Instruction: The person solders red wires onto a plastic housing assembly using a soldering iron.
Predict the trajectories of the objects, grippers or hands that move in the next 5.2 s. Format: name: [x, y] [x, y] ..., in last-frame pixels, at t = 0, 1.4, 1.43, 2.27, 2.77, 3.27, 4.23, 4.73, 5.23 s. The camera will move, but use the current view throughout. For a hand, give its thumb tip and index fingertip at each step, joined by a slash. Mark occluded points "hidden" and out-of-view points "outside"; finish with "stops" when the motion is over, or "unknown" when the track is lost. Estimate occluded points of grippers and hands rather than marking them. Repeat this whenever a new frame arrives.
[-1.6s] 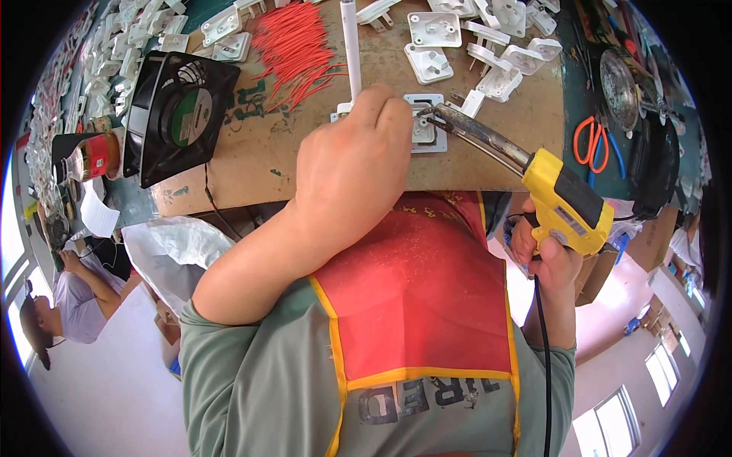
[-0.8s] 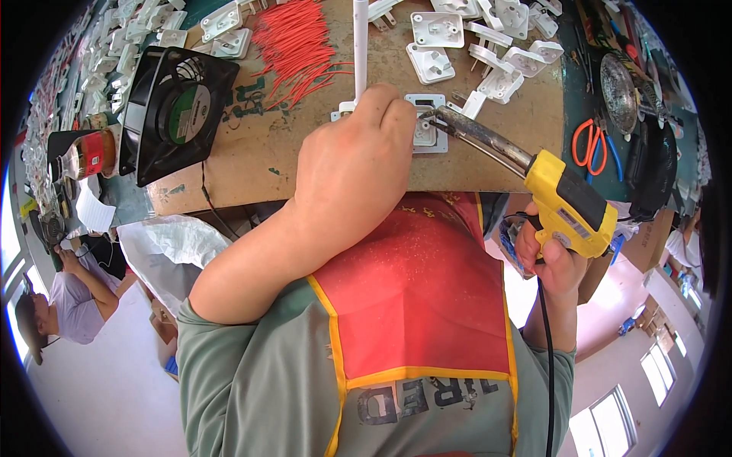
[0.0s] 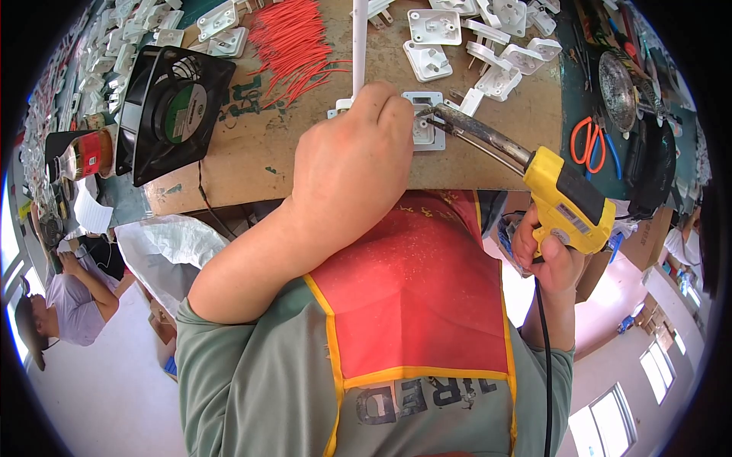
yellow soldering gun: [552, 187] [569, 192] [569, 193] [572, 196] [567, 201] [538, 204] [517, 202] [540, 204] [557, 204]
left hand: [403, 128]/[395, 123] [401, 129]/[396, 123] [401, 129]/[396, 123] [343, 164]/[363, 152] [359, 154]/[373, 144] [352, 141]/[357, 130] [349, 142]/[353, 133] unknown
right hand: [552, 245]/[530, 198] [567, 255]/[538, 194] [567, 256]/[537, 194] [569, 258]/[535, 196] [561, 267]/[526, 199] [535, 272]/[503, 202] [510, 262]/[494, 216] [535, 272]/[502, 199] [548, 271]/[517, 197]

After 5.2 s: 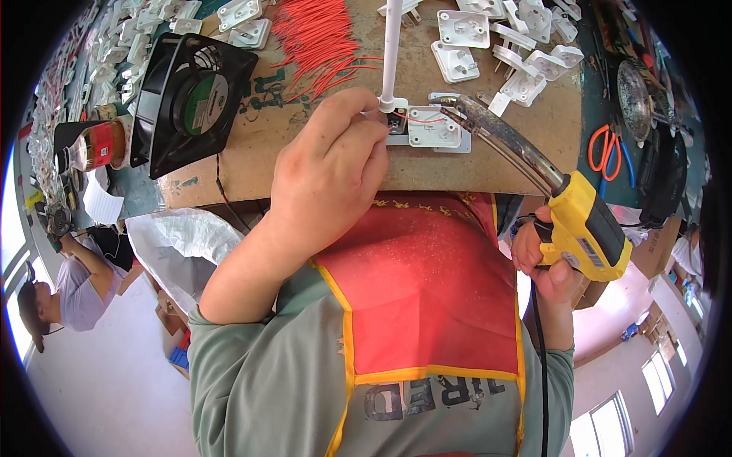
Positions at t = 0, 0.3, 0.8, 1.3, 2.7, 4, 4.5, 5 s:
yellow soldering gun: [575, 211] [577, 211] [582, 211] [574, 210] [541, 216] [531, 220] [550, 225] [624, 191]
right hand: [565, 277]/[536, 202] [566, 277]/[536, 202] [572, 276]/[541, 200] [564, 276]/[534, 202] [522, 274]/[515, 214] [508, 272]/[505, 226] [524, 279]/[521, 220] [604, 238]/[587, 166]

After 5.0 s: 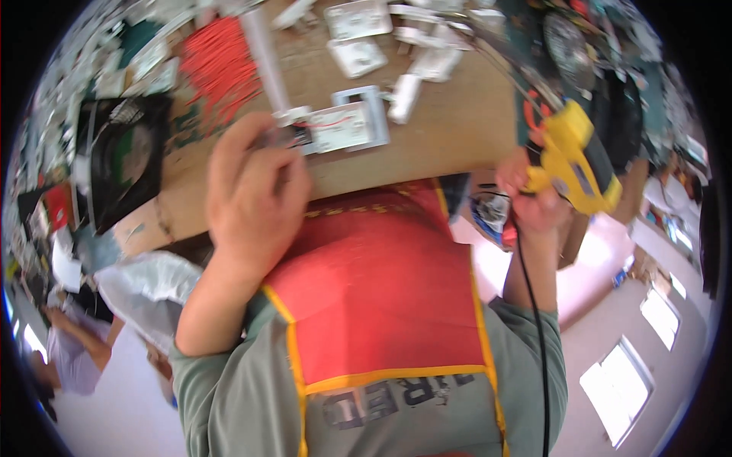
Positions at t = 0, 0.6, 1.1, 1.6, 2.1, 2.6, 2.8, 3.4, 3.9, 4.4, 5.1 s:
yellow soldering gun: [570, 143] [472, 171] [501, 180] [509, 202] [508, 213] [506, 213] [508, 216] stops
short red wire: [288, 141] [282, 139] [281, 142] [347, 140] [351, 135] stops
left hand: [290, 157]/[286, 153] [287, 157]/[281, 151] [274, 175]/[286, 159] [330, 150]/[322, 137] [331, 141]/[326, 138] stops
right hand: [555, 197]/[524, 126] [468, 224]/[455, 200] [513, 231]/[459, 179] [504, 258]/[476, 200] [496, 263]/[480, 220] [484, 262]/[478, 229] [490, 260]/[481, 230] [487, 262]/[478, 236] [487, 260]/[479, 238] [482, 261]/[478, 238] [488, 268]/[479, 233]

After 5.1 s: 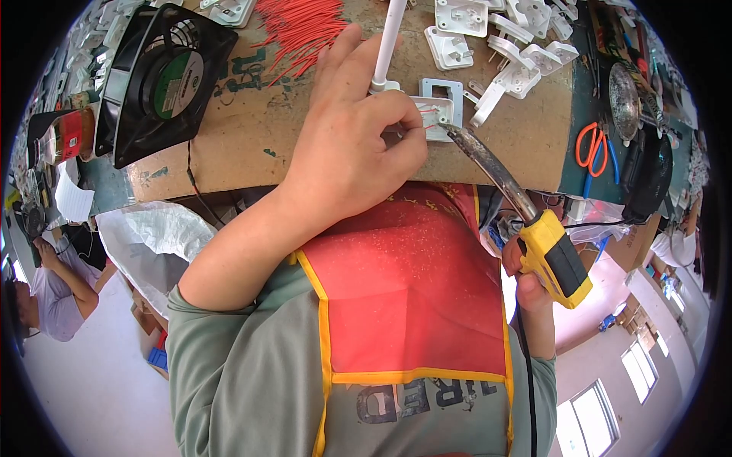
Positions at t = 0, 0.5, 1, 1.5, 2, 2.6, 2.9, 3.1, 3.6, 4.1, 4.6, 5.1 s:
yellow soldering gun: [547, 243] [543, 239] [573, 243] [650, 203] [632, 173] [614, 158] [610, 164] [610, 154] [604, 156] [603, 152] stops
white switch housing with tube: [383, 63] [383, 63] [383, 63] [383, 63] [383, 63] [374, 50] [296, 54] [62, 281] hidden hidden hidden hidden
white plastic plug base: [433, 119] [433, 119] [433, 119] [433, 119] [433, 119] [429, 115] [412, 132] [95, 211] hidden hidden hidden hidden
short red wire: [427, 112] [427, 112] [427, 112] [427, 112] [427, 112] [413, 109] [392, 122] hidden hidden hidden hidden hidden
short red wire: [430, 127] [428, 125] [431, 125] [411, 129] [420, 126] [412, 127] [397, 145] hidden hidden hidden hidden hidden
left hand: [408, 129]/[406, 120] [407, 128]/[405, 119] [408, 128]/[405, 120] [387, 134]/[384, 130] [398, 131]/[397, 125] [392, 134]/[407, 90] [369, 150]/[364, 89] [140, 199]/[77, 210] [151, 268]/[129, 270] outside unknown
right hand: [520, 284]/[514, 249] [517, 276]/[514, 248] [550, 286]/[544, 222] [630, 213]/[630, 195] [620, 206]/[602, 156] [599, 194]/[575, 139] [598, 190]/[570, 168] [602, 187]/[586, 138] [597, 187]/[575, 141] [595, 183]/[577, 139] [591, 178]/[570, 135] [591, 179]/[571, 135]

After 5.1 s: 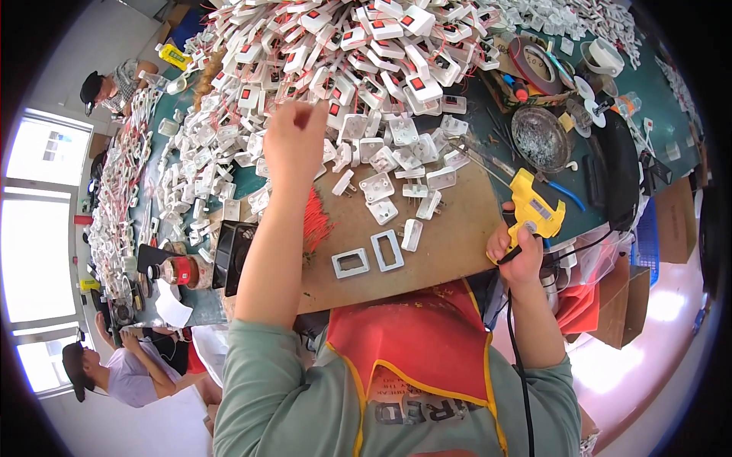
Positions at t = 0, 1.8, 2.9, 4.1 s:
left hand: [321, 108]/[307, 108] [375, 272]/[366, 262] [368, 233]/[356, 214] [320, 245]/[317, 243]

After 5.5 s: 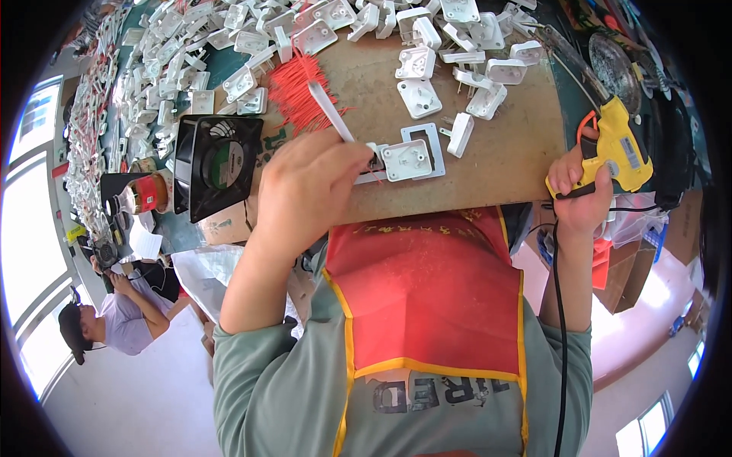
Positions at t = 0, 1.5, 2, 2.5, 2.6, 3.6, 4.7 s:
yellow soldering gun: [616, 134] [616, 134] [606, 171] [557, 202] [555, 200] [556, 195] [557, 194]
short red wire: hidden [378, 170] [400, 143] [414, 147] [415, 148] hidden hidden
left hand: [357, 167]/[362, 156] [368, 196]/[372, 185] [396, 163]/[396, 153] [404, 160]/[400, 155] stops
right hand: [611, 169]/[581, 127] [610, 171]/[580, 126] [596, 222]/[570, 162] [558, 258]/[534, 211] [556, 255]/[532, 212] [555, 247]/[536, 219] [557, 247]/[538, 220]

